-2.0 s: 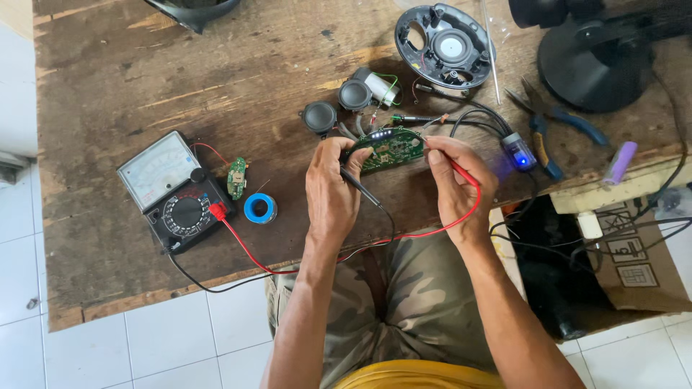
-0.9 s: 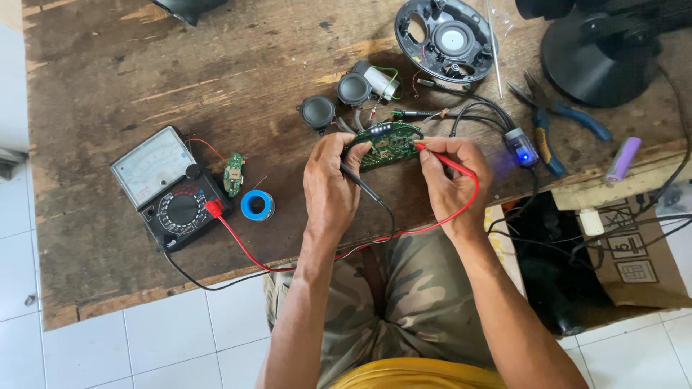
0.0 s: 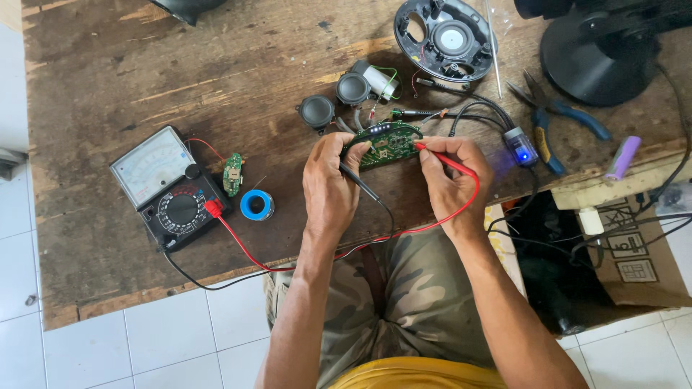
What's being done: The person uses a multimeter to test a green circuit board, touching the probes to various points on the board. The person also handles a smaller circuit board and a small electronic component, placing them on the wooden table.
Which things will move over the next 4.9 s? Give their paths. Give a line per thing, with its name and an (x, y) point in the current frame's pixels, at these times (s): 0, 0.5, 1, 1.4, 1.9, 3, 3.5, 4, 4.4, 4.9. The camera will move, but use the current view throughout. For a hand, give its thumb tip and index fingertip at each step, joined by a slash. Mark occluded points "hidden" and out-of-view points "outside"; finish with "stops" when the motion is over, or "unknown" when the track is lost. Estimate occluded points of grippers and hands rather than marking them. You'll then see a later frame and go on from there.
large green circuit board: (388, 144) (388, 145) (388, 145) (389, 145) (387, 143) (389, 143) (395, 152) (389, 177) stops
red multimeter probe: (444, 159) (444, 160) (444, 160) (445, 160) (429, 178) (422, 186) (431, 185) (432, 201) (430, 207) (430, 209)
black multimeter probe: (360, 182) (359, 182) (359, 183) (359, 182) (359, 183) (360, 182) (363, 197) (380, 225) stops
left hand: (366, 143)/(357, 148) (366, 142)/(357, 147) (366, 143)/(357, 148) (366, 144)/(357, 149) (365, 142)/(356, 146) (365, 142)/(356, 145) (373, 156)/(366, 156) (383, 206)/(371, 192) (381, 195)/(371, 167) (383, 200)/(379, 179)
right hand: (424, 149)/(427, 148) (423, 150)/(427, 149) (423, 151)/(427, 149) (423, 151)/(426, 149) (414, 180)/(400, 152) (410, 189)/(394, 158) (416, 175)/(435, 138) (423, 184)/(406, 164) (406, 189)/(402, 168) (392, 202)/(402, 170)

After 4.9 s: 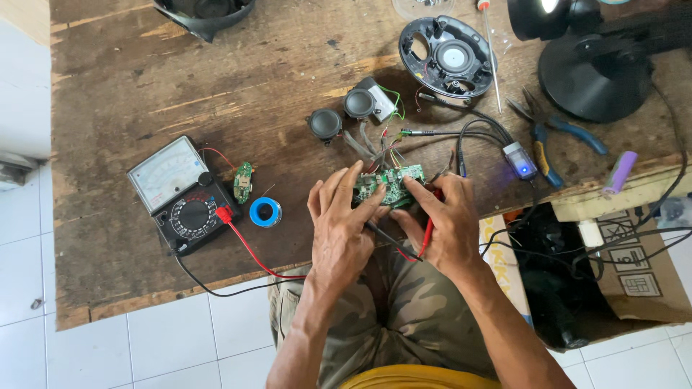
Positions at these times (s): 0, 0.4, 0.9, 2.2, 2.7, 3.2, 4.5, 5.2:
red multimeter probe: (431, 218) (431, 219) (430, 216) (424, 176) (427, 173) (416, 182) (466, 164) (407, 140)
black multimeter probe: (386, 236) (384, 237) (376, 202) (376, 200) (369, 205) (370, 208) (370, 215) (368, 215)
left hand: (387, 209)/(383, 189) (389, 210)/(381, 184) (383, 173)/(376, 172) (378, 169)/(374, 172) (357, 173)/(358, 167) (366, 173)/(364, 171) (367, 180)/(357, 162) (365, 178)/(358, 160)
right hand: (395, 211)/(404, 181) (396, 210)/(404, 180) (397, 208)/(405, 180) (397, 167)/(404, 167) (395, 168)/(398, 158) (392, 169)/(394, 160) (434, 143)/(435, 129) (388, 128)/(399, 127)

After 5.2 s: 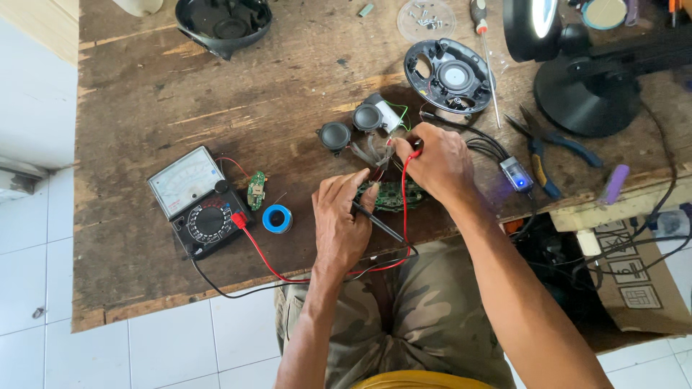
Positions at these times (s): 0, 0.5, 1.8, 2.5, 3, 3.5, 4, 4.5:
large green circuit board: (391, 194) (393, 193) (394, 182) (397, 182) (397, 182) (401, 187) (396, 195) (396, 195)
red multimeter probe: (414, 152) (430, 152) (439, 162) (431, 160) (432, 161) (444, 149) (448, 147) (439, 155)
black multimeter probe: (377, 221) (372, 236) (376, 217) (377, 217) (375, 216) (373, 225) (400, 167) (404, 171)
black multi-plug charging cable: (478, 145) (479, 139) (479, 139) hidden hidden (428, 139) (431, 130) (490, 141)
left hand: (375, 187)/(368, 170) (387, 204)/(380, 181) (380, 179)/(383, 185) (381, 180)/(383, 184) (381, 181)/(382, 184) (382, 184)/(383, 173) (411, 140)/(406, 121) (406, 138)/(407, 133)
right hand: (396, 141)/(406, 141) (400, 140)/(406, 131) (405, 172)/(413, 177) (406, 171)/(435, 176) (404, 169)/(426, 175) (431, 147)/(425, 134) (422, 140)/(420, 133) (412, 139)/(408, 134)

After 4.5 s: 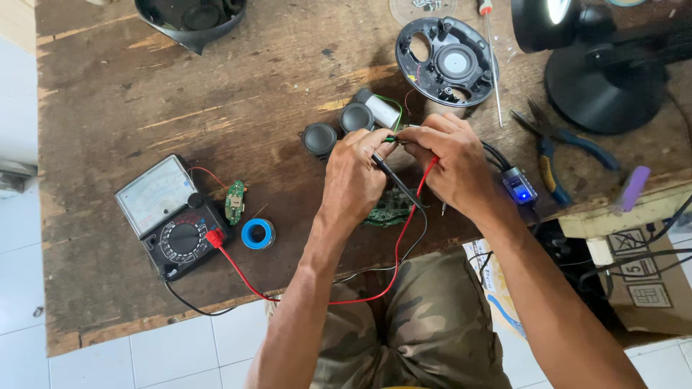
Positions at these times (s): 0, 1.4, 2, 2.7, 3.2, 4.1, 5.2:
red multimeter probe: (434, 162) (438, 163) (423, 164) (467, 255) (467, 266) (559, 310) (344, 361)
black multimeter probe: (395, 179) (393, 183) (396, 182) (358, 260) hidden hidden hidden
tiny green charging port board: (390, 138) (389, 141) (391, 141) (393, 164) stops
black multi-plug charging cable: (490, 155) (493, 161) (488, 160) (470, 182) stops
left hand: (396, 143)/(398, 137) (393, 144)/(392, 136) (395, 145)/(391, 135) (331, 232)/(330, 207) (351, 282)/(367, 254) (275, 310)/(247, 304) outside/(342, 348)
right hand: (403, 144)/(399, 138) (405, 150)/(407, 144) (400, 145)/(400, 142) (453, 218)/(442, 202) (456, 232)/(461, 198) (602, 284)/(530, 253) (310, 376)/(324, 387)

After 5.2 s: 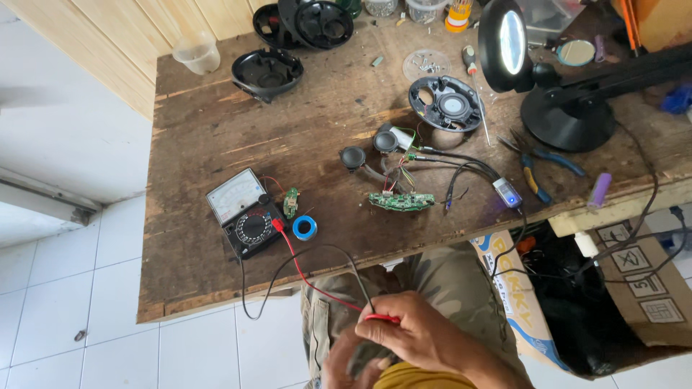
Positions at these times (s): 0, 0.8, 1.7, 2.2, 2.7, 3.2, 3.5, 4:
large green circuit board: (401, 201) (401, 201) (405, 199) (406, 191) (408, 186) stops
red multimeter probe: (383, 318) (472, 287) (440, 198) (433, 187) (434, 178) (455, 168) (457, 178) (452, 181)
black multimeter probe: hidden hidden (359, 239) (368, 213) (369, 208) (368, 212) stops
left hand: (385, 357)/(377, 324) (232, 381)/(215, 371) (368, 219)/(370, 199) (389, 199)/(386, 193) (388, 193)/(388, 188) (388, 196)/(389, 192) stops
right hand: (356, 328)/(367, 339) (445, 271)/(441, 242) (433, 212)/(429, 189) (422, 194)/(416, 182) (420, 183)/(417, 167) (445, 175)/(445, 150) (448, 179)/(449, 156) (444, 178)/(441, 165)

